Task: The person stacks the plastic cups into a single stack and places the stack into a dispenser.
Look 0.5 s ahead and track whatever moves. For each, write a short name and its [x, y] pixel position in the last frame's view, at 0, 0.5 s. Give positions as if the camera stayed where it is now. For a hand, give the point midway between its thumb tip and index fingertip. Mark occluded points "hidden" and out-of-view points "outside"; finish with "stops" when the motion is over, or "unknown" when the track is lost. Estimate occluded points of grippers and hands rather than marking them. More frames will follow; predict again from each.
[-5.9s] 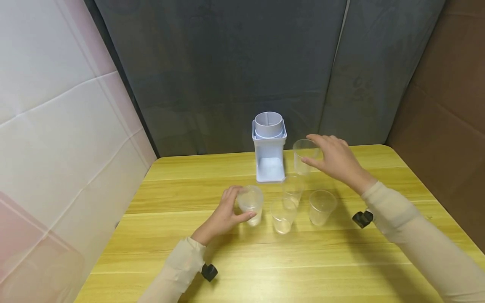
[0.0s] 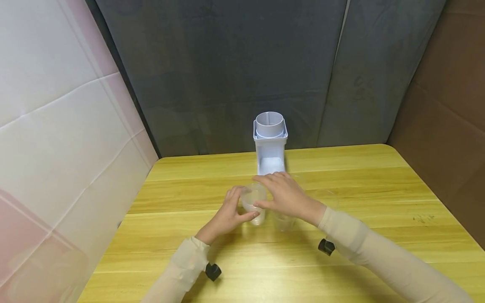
right hand: [243, 191] [261, 175]

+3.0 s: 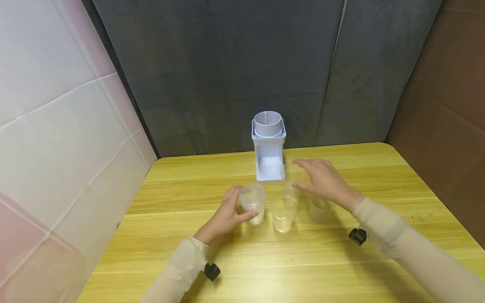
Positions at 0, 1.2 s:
clear plastic cup: [294, 181] [284, 174]

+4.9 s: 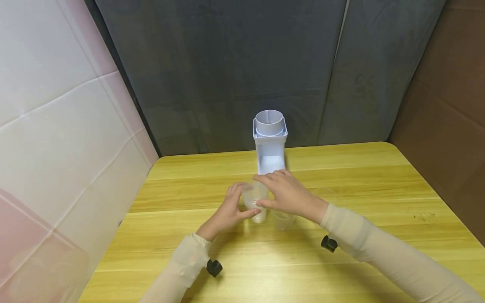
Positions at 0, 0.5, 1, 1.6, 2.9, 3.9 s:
clear plastic cup: [285, 220] [285, 220] [285, 220] [285, 214] [288, 197] [283, 175]
right hand: [244, 190] [251, 192] [259, 196] [271, 203] [275, 189] [272, 166]

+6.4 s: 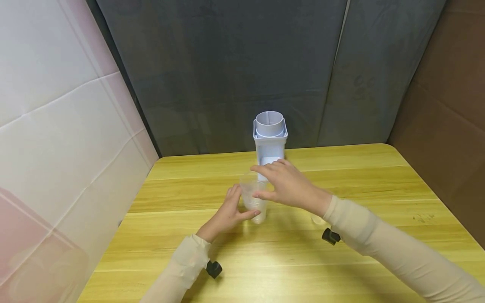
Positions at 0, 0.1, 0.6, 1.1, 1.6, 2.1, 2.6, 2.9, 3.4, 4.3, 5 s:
clear plastic cup: [318, 219] [318, 219] [318, 219] [318, 219] [318, 219] [318, 219] [318, 219] [318, 219] [318, 219] [323, 205] [319, 204]
right hand: [242, 182] [242, 183] [242, 188] [243, 190] [243, 190] [250, 189] [266, 187] [280, 187] [301, 191] [312, 196] [307, 196]

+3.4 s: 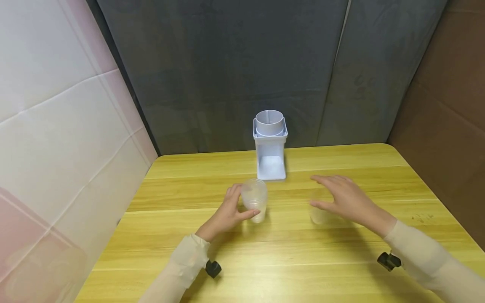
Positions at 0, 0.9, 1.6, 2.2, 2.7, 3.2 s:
clear plastic cup: [321, 209] [324, 206] [320, 205] [298, 202] [287, 193] [285, 174]
right hand: [300, 190] [312, 196] [307, 196] [286, 192] [274, 184] [274, 168]

